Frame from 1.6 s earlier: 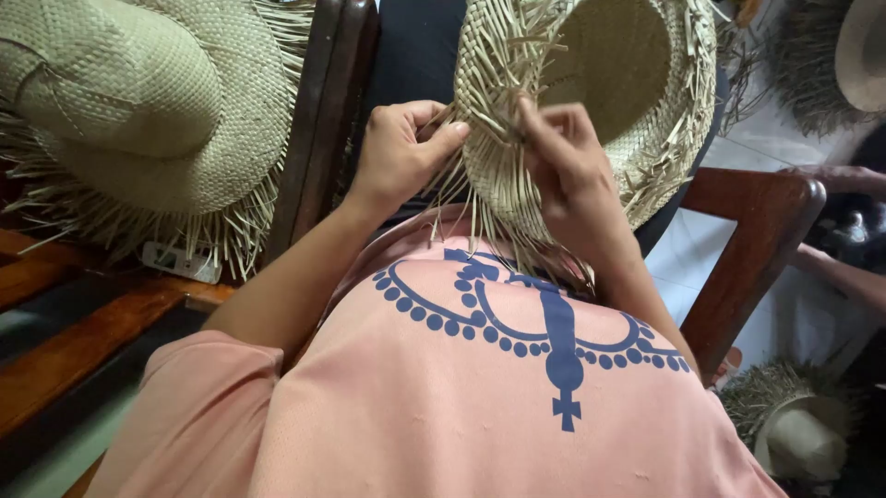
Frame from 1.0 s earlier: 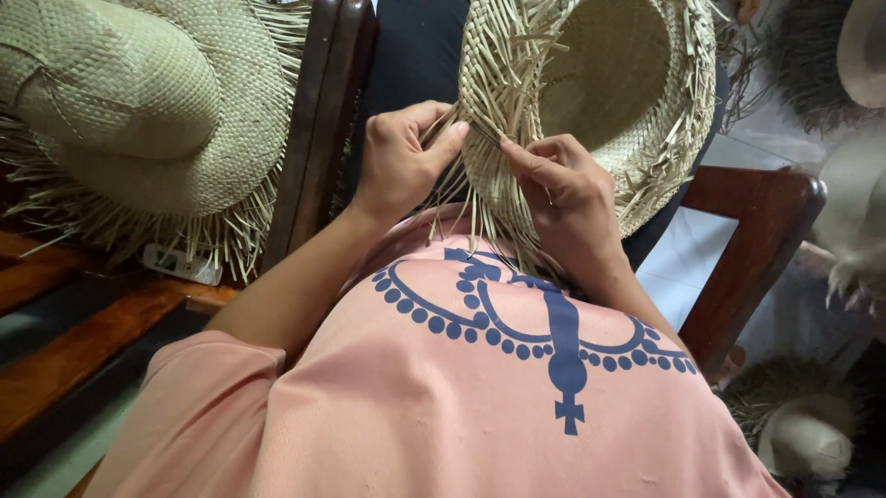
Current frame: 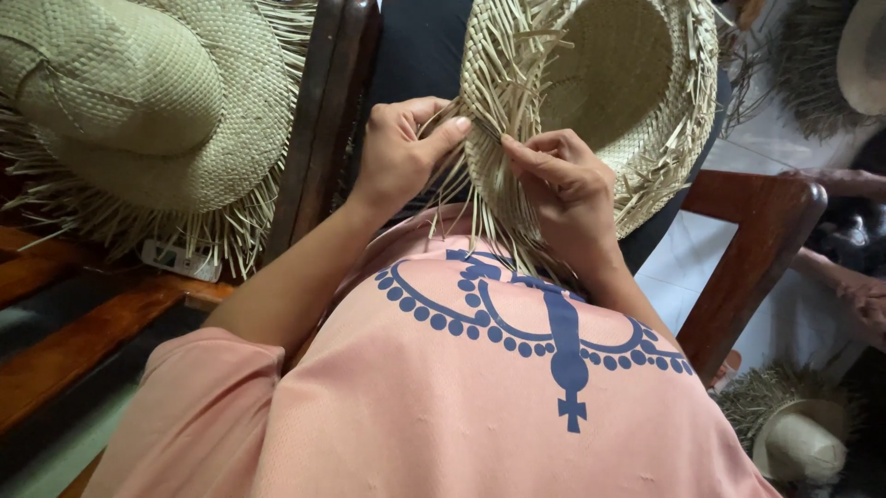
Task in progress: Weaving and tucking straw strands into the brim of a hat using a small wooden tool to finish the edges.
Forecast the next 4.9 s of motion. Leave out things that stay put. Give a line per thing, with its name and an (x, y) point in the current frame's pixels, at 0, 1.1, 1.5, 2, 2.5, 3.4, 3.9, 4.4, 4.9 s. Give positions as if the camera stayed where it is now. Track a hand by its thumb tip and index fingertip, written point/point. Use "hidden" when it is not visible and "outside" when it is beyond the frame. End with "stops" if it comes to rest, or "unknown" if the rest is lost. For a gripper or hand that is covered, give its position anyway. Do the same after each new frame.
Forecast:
small wooden-handled weaving tool: (498, 137) (495, 134) (495, 133) (494, 132) (492, 129) (485, 127) stops
left hand: (464, 125)/(472, 122) (470, 122)/(473, 128) (468, 120)/(472, 125) (472, 122)/(474, 131) (468, 118)/(471, 130) (455, 111)/(455, 120) (453, 105)/(456, 99) (455, 100)/(452, 96) (444, 87)/(458, 91)
right hand: (521, 163)/(505, 140) (507, 152)/(502, 138) (512, 153)/(503, 138) (507, 148)/(503, 134) (501, 147)/(503, 131) (490, 138)/(489, 126) (489, 140)/(492, 126) (488, 143)/(491, 133) (486, 142)/(486, 130)

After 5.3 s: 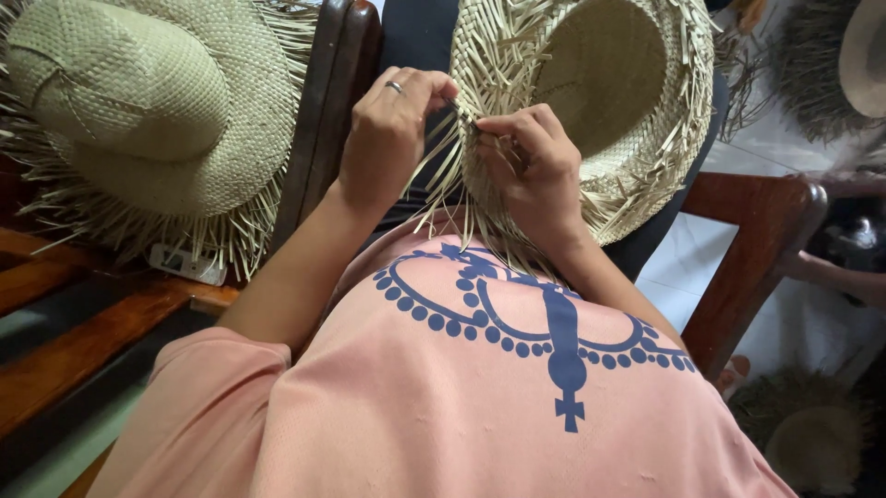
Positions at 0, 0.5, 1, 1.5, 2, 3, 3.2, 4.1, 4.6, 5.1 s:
small wooden-handled weaving tool: (479, 129) (473, 135) (472, 134) (473, 132) (491, 142) (497, 151) (502, 147) (514, 139) (553, 108) (497, 144)
left hand: (439, 90)/(451, 89) (428, 110)/(430, 114) (443, 125)/(448, 133) (458, 116)/(462, 115) (457, 116)/(455, 106) (451, 102)/(462, 111) (464, 107)/(470, 103) (456, 106)/(462, 120) (464, 123)/(460, 131) (469, 129)/(475, 114)
right hand: (483, 141)/(481, 126) (480, 145)/(479, 130) (480, 150)/(472, 132) (512, 176)/(475, 133) (528, 197)/(496, 148) (535, 205)/(501, 153) (534, 200)/(506, 149) (533, 189)/(522, 137) (561, 155)/(563, 104) (527, 179)/(506, 149)

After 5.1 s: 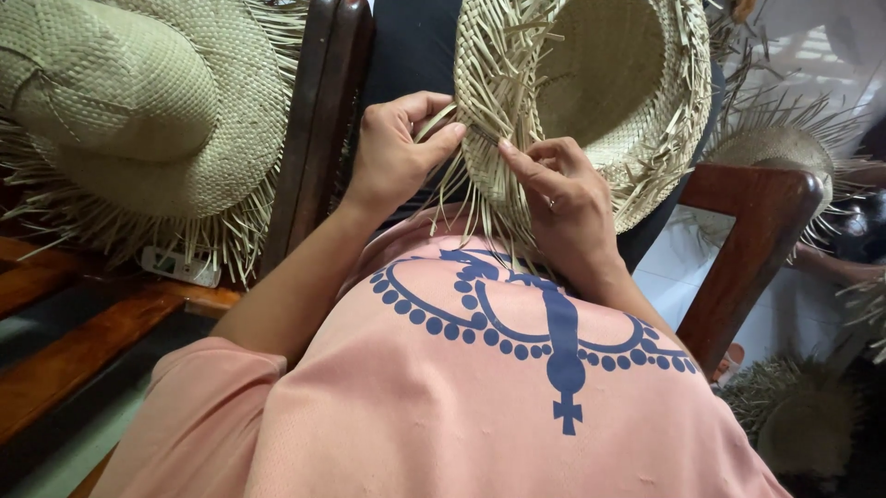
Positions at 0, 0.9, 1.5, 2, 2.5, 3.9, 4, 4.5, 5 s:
small wooden-handled weaving tool: (494, 141) (496, 140) (492, 136) (486, 135) (487, 132) (484, 124) (485, 124) (481, 129) (475, 138)
left hand: (465, 126)/(471, 111) (468, 126)/(472, 112) (466, 129)/(467, 119) (465, 129)/(471, 120) (457, 116)/(465, 123) (454, 107)/(448, 110) (442, 99)/(444, 110) (442, 100)/(448, 115) (455, 129)/(453, 124)
right hand: (525, 176)/(504, 147) (525, 172)/(507, 146) (515, 170)/(499, 144) (512, 166)/(489, 140) (507, 152)/(498, 139) (495, 140)/(495, 125) (494, 141)/(494, 125) (489, 148)/(488, 127) (479, 155)/(480, 133)

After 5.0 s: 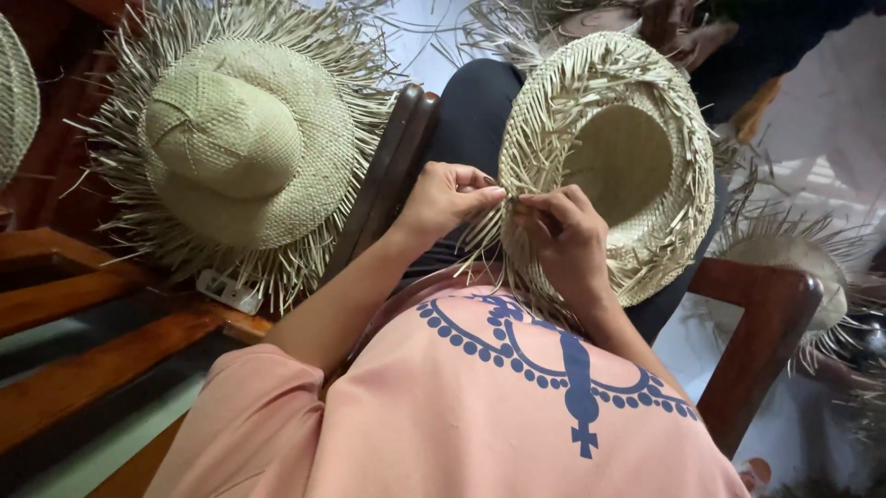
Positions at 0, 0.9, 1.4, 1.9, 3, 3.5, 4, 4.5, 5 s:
left hand: (499, 194)/(497, 191) (488, 172)/(495, 175) (491, 184)/(493, 193) (488, 173)/(486, 163) (486, 172)/(484, 166) (486, 165)/(492, 162) (480, 162)/(467, 176) (501, 186)/(501, 200) (504, 184)/(510, 188)
right hand: (518, 216)/(521, 199) (523, 219)/(533, 197) (524, 217)/(532, 196) (521, 225)/(524, 205) (528, 215)/(528, 198) (524, 220)/(523, 206) (529, 219)/(516, 190) (525, 219)/(513, 191) (541, 239)/(523, 206)

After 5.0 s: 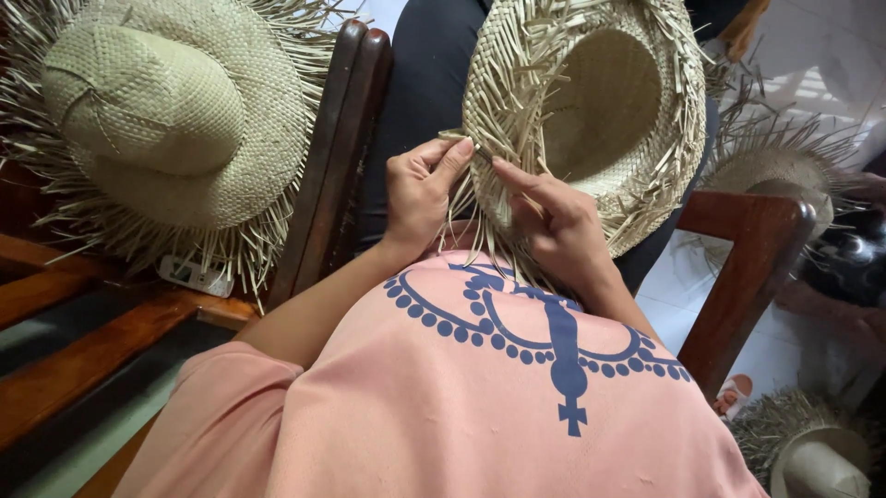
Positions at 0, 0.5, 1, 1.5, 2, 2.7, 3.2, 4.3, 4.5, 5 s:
small wooden-handled weaving tool: (489, 159) (497, 163) (508, 174) (519, 182) (529, 176) (558, 190) (516, 159) (531, 121) (508, 132) (513, 145)
left hand: (469, 139)/(477, 142) (476, 140)/(485, 146) (468, 139)/(475, 139) (463, 128)/(468, 124) (451, 138)/(452, 131) (462, 113)/(464, 106) (469, 111)/(464, 102) (474, 118)/(478, 115) stops
right hand: (514, 200)/(491, 164) (523, 208)/(502, 175) (532, 217)/(523, 183) (543, 224)/(531, 191) (539, 217)/(535, 181) (537, 200)/(564, 211) (480, 165)/(500, 163) (506, 143)/(526, 119) (524, 175)/(518, 134) (537, 181)/(529, 147)

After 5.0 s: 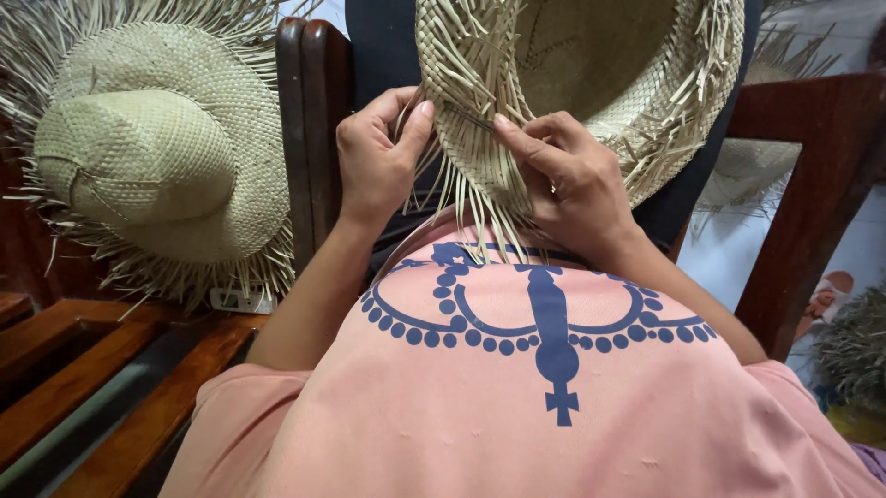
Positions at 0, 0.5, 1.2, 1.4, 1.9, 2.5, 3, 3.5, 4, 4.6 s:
small wooden-handled weaving tool: (483, 122) (479, 116) (473, 109) (473, 112) (471, 108) (469, 126) (470, 128) (466, 117) stops
left hand: (428, 104)/(439, 97) (431, 103)/(445, 90) (432, 101)/(444, 90) (431, 100)/(441, 85) (431, 100)/(435, 88) (422, 90)/(429, 102) (421, 102)/(425, 120) (416, 101)/(424, 99) (416, 85)/(429, 105) (422, 91)/(418, 90)
right hand: (522, 154)/(500, 121) (521, 144)/(498, 114) (510, 139)/(489, 110) (507, 137)/(485, 110) (503, 134)/(484, 108) (493, 148)/(478, 129) (485, 136)/(494, 138) (476, 131)/(480, 117) stops

